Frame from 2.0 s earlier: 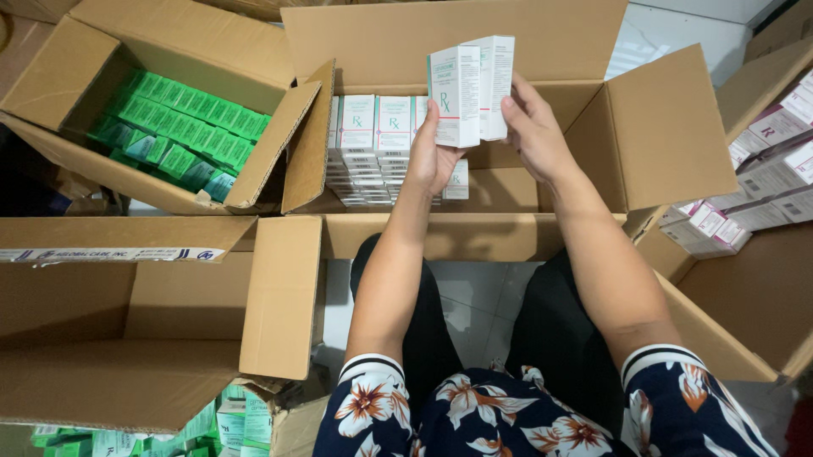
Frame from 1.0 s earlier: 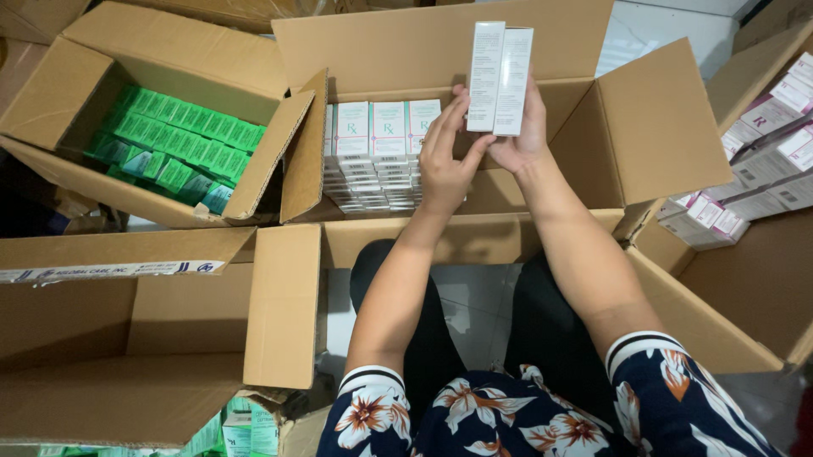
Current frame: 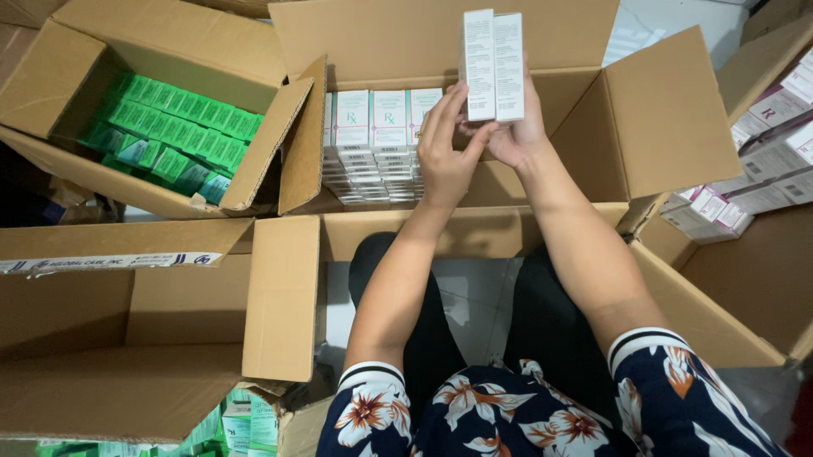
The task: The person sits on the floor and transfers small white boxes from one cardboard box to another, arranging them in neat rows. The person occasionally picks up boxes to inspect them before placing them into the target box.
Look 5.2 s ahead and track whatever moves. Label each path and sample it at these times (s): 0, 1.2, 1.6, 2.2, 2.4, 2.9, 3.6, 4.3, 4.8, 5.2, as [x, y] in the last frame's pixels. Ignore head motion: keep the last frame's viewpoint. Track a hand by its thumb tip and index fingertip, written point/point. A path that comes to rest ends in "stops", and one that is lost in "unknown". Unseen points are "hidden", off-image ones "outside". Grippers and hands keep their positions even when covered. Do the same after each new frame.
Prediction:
white and teal Rx medicine box: [479, 65] [475, 56] [459, 72] [412, 97] [399, 102] [423, 93] [430, 94] [468, 133] [457, 160] [455, 154]
white and teal Rx medicine box: [508, 67] [509, 60] [491, 75] [460, 102] [476, 95] [469, 162] [442, 183] [456, 181] [456, 181] hidden
left hand: [492, 125]/[463, 85] [485, 117]/[460, 76] [462, 112]/[449, 86] [401, 123]/[389, 103] [385, 124]/[379, 108] [403, 118]/[402, 100] [411, 121]/[406, 101] [438, 132]/[415, 109] [432, 123]/[415, 101] [446, 118]/[438, 98]
right hand: [531, 58]/[469, 70] [537, 53]/[500, 43] [515, 64]/[476, 72] [477, 82]/[457, 83] [493, 79]/[478, 84] [473, 164]/[474, 162] [449, 177]/[449, 168] [482, 140]/[471, 132] [461, 175]/[466, 176] [474, 154]/[468, 148]

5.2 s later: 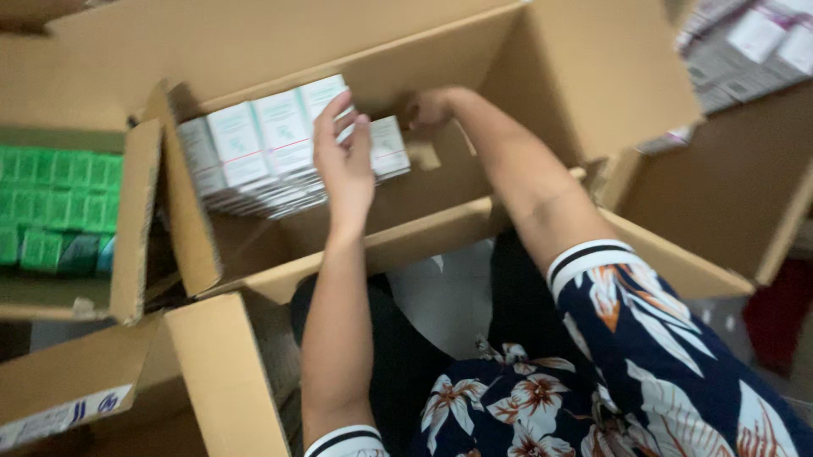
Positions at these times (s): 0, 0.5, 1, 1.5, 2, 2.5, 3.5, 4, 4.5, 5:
white and teal Rx medicine box: hidden hidden [598, 232] [590, 224] [566, 205] [640, 163] [422, 185] [409, 129] [387, 163] [394, 182]
white and teal Rx medicine box: hidden hidden [544, 212] [544, 212] [538, 212] [601, 163] [380, 120] [281, 136] [283, 141] [339, 119]
left hand: [361, 120]/[344, 96] [363, 129]/[356, 113] [367, 134]/[362, 115] [364, 129]/[359, 111] [366, 123]/[362, 102] [366, 120]/[360, 100] [403, 143]/[375, 122] [266, 160]/[281, 151] [268, 164]/[284, 153] [320, 136]/[332, 128]
right hand: [411, 130]/[403, 123] [739, 63]/[722, 57] [589, 152]/[584, 153] [560, 200]/[558, 198] [534, 181]/[525, 181] [615, 162]/[612, 149] [416, 133]/[397, 111] [410, 100]/[428, 79] [411, 143]/[411, 121] [386, 95]/[384, 98]

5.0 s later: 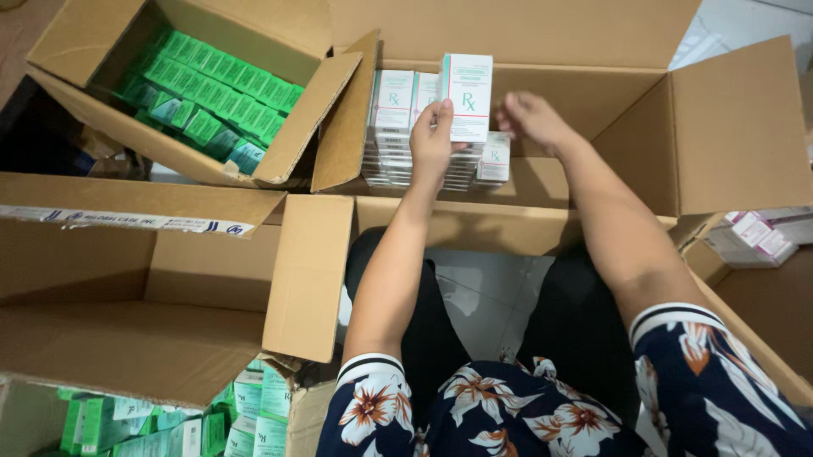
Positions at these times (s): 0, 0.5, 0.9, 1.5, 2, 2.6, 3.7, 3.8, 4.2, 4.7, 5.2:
white and teal Rx medicine box: [466, 98] [518, 79] [510, 66] [494, 60] [528, 97] [496, 168] [503, 144] [501, 142] [497, 132] hidden hidden
left hand: [447, 104]/[455, 106] [475, 100]/[473, 91] [487, 100]/[476, 74] [459, 89]/[472, 70] [487, 131]/[480, 94] [462, 139]/[453, 103] [469, 123]/[457, 89] [466, 120]/[454, 87] [434, 106]/[425, 81] [419, 138]/[424, 117] [424, 141]/[429, 118]
right hand: [505, 101]/[499, 106] [541, 86]/[524, 74] [536, 79]/[528, 55] [527, 83]/[518, 37] [540, 109]/[542, 88] [516, 167]/[522, 169] [516, 135]/[494, 159] [516, 126]/[487, 150] [518, 109]/[537, 122] [472, 100]/[471, 110] [485, 102]/[484, 99]

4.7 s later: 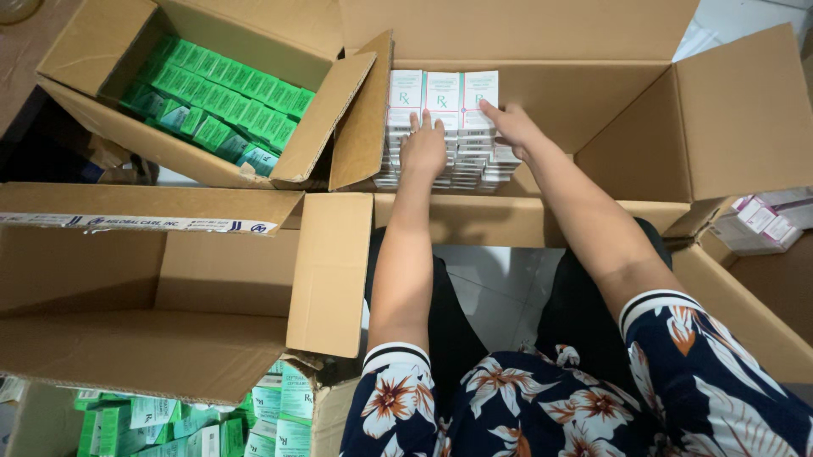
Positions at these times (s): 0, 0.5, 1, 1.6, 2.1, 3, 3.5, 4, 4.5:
small stack of white and teal Rx boxes: [480, 100] [484, 107] [530, 112] [514, 118] [526, 121] stops
white and teal Rx medicine box: [442, 98] [442, 98] [442, 98] [442, 98] [442, 98] [498, 109] [487, 111] [492, 107] [492, 107]
white and teal Rx medicine box: [405, 96] [405, 96] [405, 96] [405, 96] [405, 96] [405, 96] [413, 95] [414, 94] [568, 89]
left hand: [432, 142]/[436, 121] [437, 144]/[441, 122] [436, 145]/[439, 121] [435, 145]/[438, 117] [398, 128]/[386, 96] [419, 132]/[394, 104] [440, 131]/[407, 100] [433, 126]/[408, 92] [512, 127]/[498, 83]
right hand: [483, 105]/[482, 115] [496, 106]/[494, 103] [546, 115]/[528, 108] [516, 124]/[527, 113] [461, 123]/[476, 102] [515, 116]/[522, 107] [488, 140]/[510, 113] [492, 133]/[517, 102] [567, 89]/[587, 76]

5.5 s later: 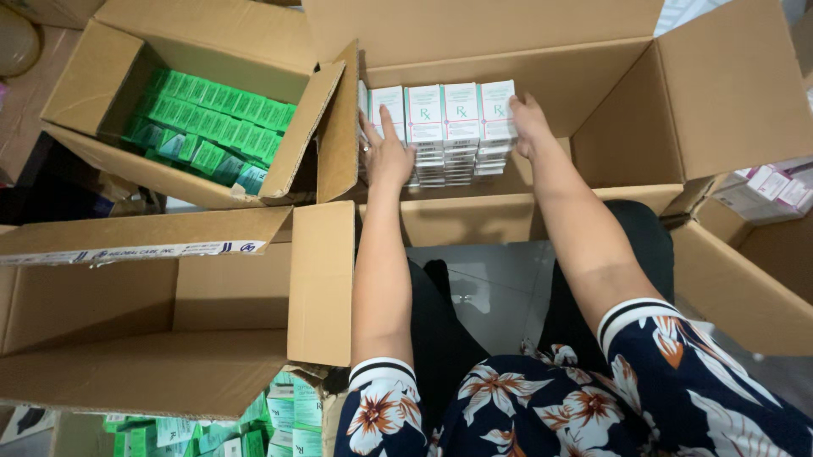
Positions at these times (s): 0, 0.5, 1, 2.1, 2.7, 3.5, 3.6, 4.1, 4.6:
open cardboard carton of pink and white boxes: [755, 248] [755, 248] [755, 248] outside outside outside outside stops
left hand: [413, 147]/[378, 103] [436, 151]/[405, 104] [461, 154]/[436, 100] [463, 138]/[433, 91] [458, 133]/[425, 87] [452, 131]/[416, 89] [454, 132]/[419, 90] [460, 127]/[431, 81] [462, 124]/[433, 79]
right hand: [510, 99]/[513, 95] [521, 73]/[536, 61] outside [690, 374]/[689, 353] [692, 261]/[718, 237] [694, 316]/[708, 277] [736, 280]/[753, 262] [745, 217]/outside [765, 225]/outside

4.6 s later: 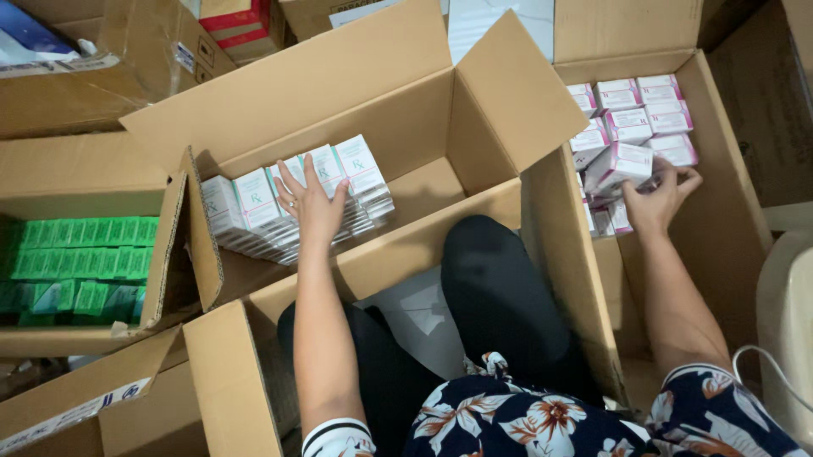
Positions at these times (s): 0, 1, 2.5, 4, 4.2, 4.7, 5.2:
white and pink medicine box: [620, 169] [625, 171] [327, 182] [304, 172] [297, 166] [304, 157] [274, 165]
white and pink medicine box: [672, 152] [664, 165] [363, 183] [363, 180] [365, 167] [377, 148] [335, 151]
left hand: [348, 185]/[306, 155] [350, 186]/[315, 156] [349, 199]/[302, 167] [310, 181]/[297, 164] [315, 178]/[290, 162] [334, 177]/[293, 158] [312, 182]/[255, 168]
right hand: [623, 181]/[657, 157] [605, 196]/[634, 150] [364, 188]/[356, 132] [386, 195]/[367, 147] [383, 178]/[373, 129] [386, 154]/[389, 107] [346, 165]/[342, 114]

